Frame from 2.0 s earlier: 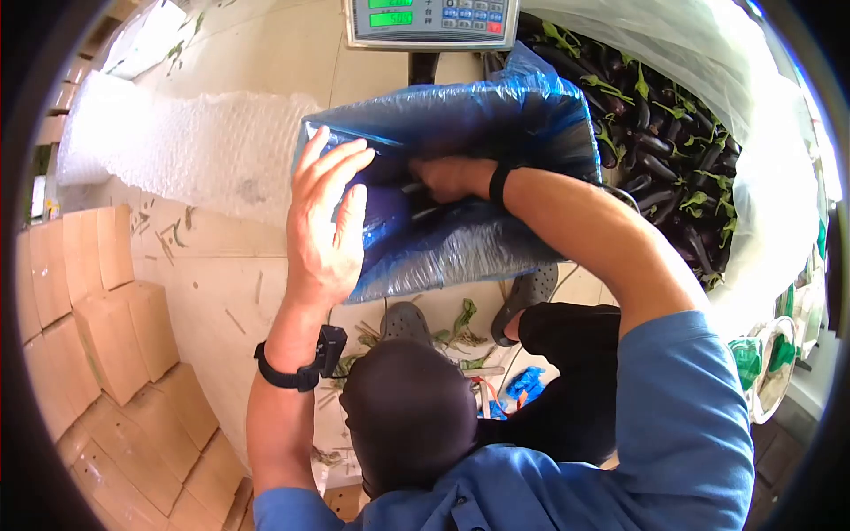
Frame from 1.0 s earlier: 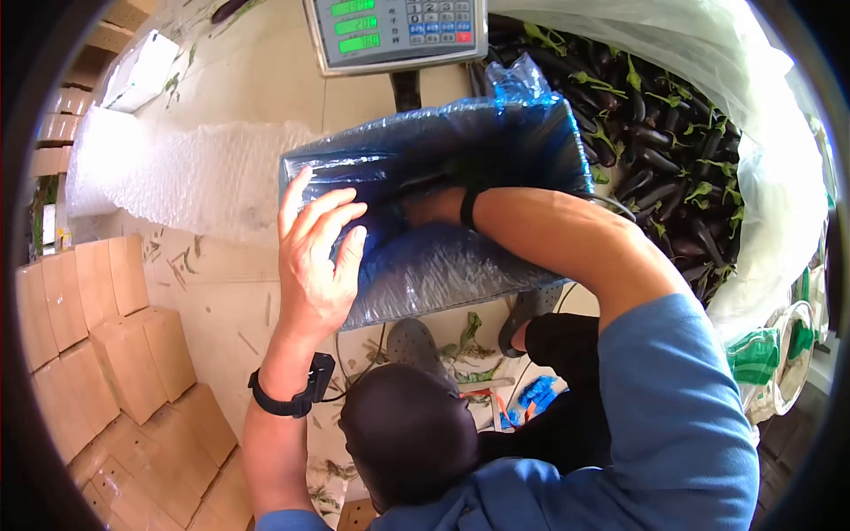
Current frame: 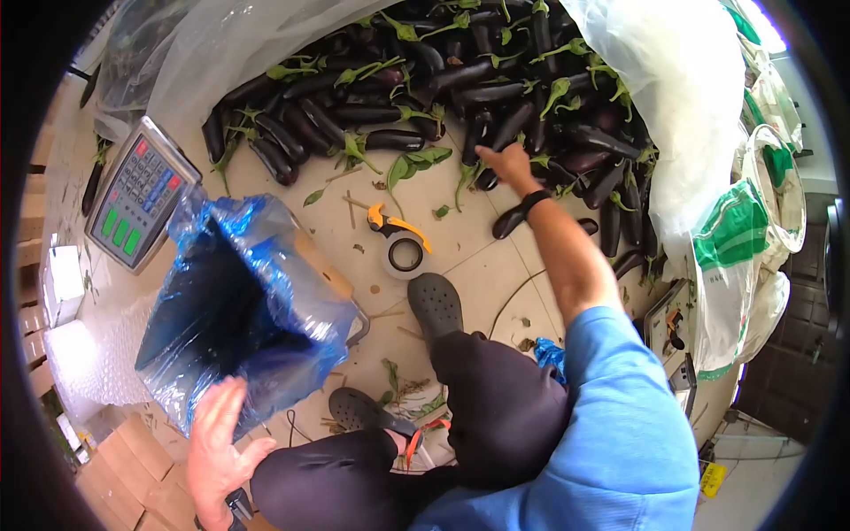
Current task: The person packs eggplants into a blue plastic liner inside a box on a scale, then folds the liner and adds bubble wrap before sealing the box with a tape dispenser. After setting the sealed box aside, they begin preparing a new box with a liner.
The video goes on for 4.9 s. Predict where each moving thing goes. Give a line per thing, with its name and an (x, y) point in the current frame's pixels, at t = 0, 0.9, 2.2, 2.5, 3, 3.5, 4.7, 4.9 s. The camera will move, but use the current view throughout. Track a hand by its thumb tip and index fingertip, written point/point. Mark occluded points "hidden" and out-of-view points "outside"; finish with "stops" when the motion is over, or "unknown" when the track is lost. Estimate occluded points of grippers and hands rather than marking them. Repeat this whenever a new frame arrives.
dark purple eggplant: (511, 127) (531, 157) hidden hidden hidden hidden hidden hidden
left hand: (260, 436)/(234, 392) (263, 423)/(248, 388) (235, 449)/(230, 435) (238, 448)/(228, 435) (257, 455)/(229, 406) (179, 441)/(155, 407) outside/(69, 418) unknown
right hand: (480, 149)/(503, 155) (547, 168)/(517, 177) (253, 323)/(257, 316) (247, 348)/(250, 340) (494, 226)/(496, 216) (503, 96)/(495, 83) (118, 512)/(81, 413) unknown

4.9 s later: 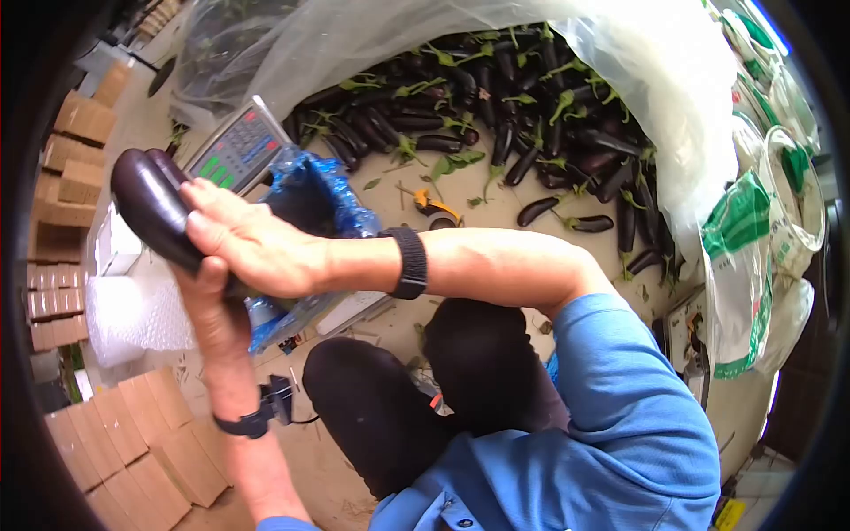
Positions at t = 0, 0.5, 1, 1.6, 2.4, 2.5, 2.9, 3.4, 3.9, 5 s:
bunch of dark purple eggplants: (159, 208) (298, 246) hidden hidden hidden hidden hidden hidden hidden hidden
bunch of glossy dark eggplants: hidden hidden (504, 112) (378, 102) (322, 223) (319, 229) (330, 248) (329, 246) (329, 246) hidden
pair of dark purple eggplants: (414, 122) (414, 122) (414, 122) (414, 122) (414, 122) (414, 122) (414, 122) (404, 126) (347, 113) hidden
left hand: (201, 256)/(198, 201) (286, 271)/(291, 216) (332, 261)/(348, 231) (305, 204)/(296, 137) (336, 240)/(324, 212) (330, 244)/(319, 218) (335, 249)/(332, 228) (240, 220)/(240, 203) (232, 301)/(221, 275) (226, 301)/(226, 276)
right hand: (196, 232)/(196, 196) (495, 164)/(508, 165) (495, 124)/(506, 112) (390, 101)/(403, 49) (447, 190)/(454, 184) (442, 190)/(451, 183) (393, 139)/(402, 111) (421, 141)/(423, 117) (369, 140)/(336, 98) (279, 265)/(280, 264)

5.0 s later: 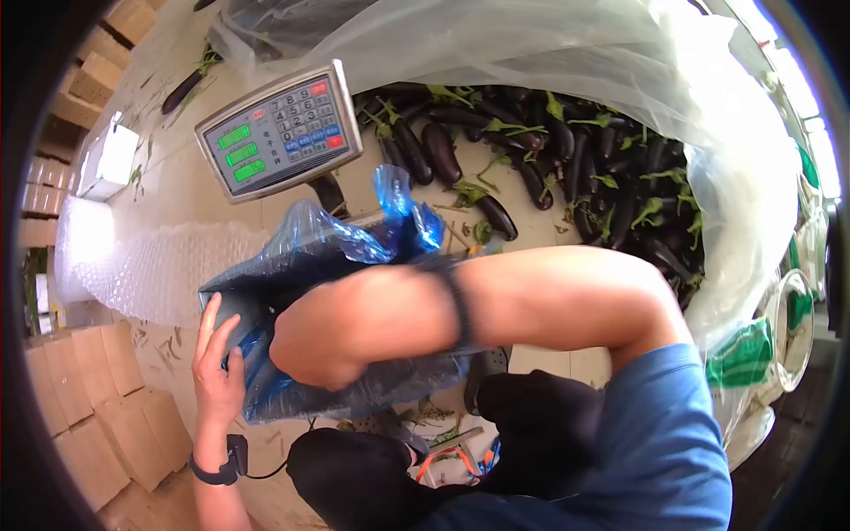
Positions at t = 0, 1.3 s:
left hand: (229, 354)/(233, 320) (256, 441)/(254, 442)
right hand: (331, 359)/(328, 347) (342, 345)/(344, 337)

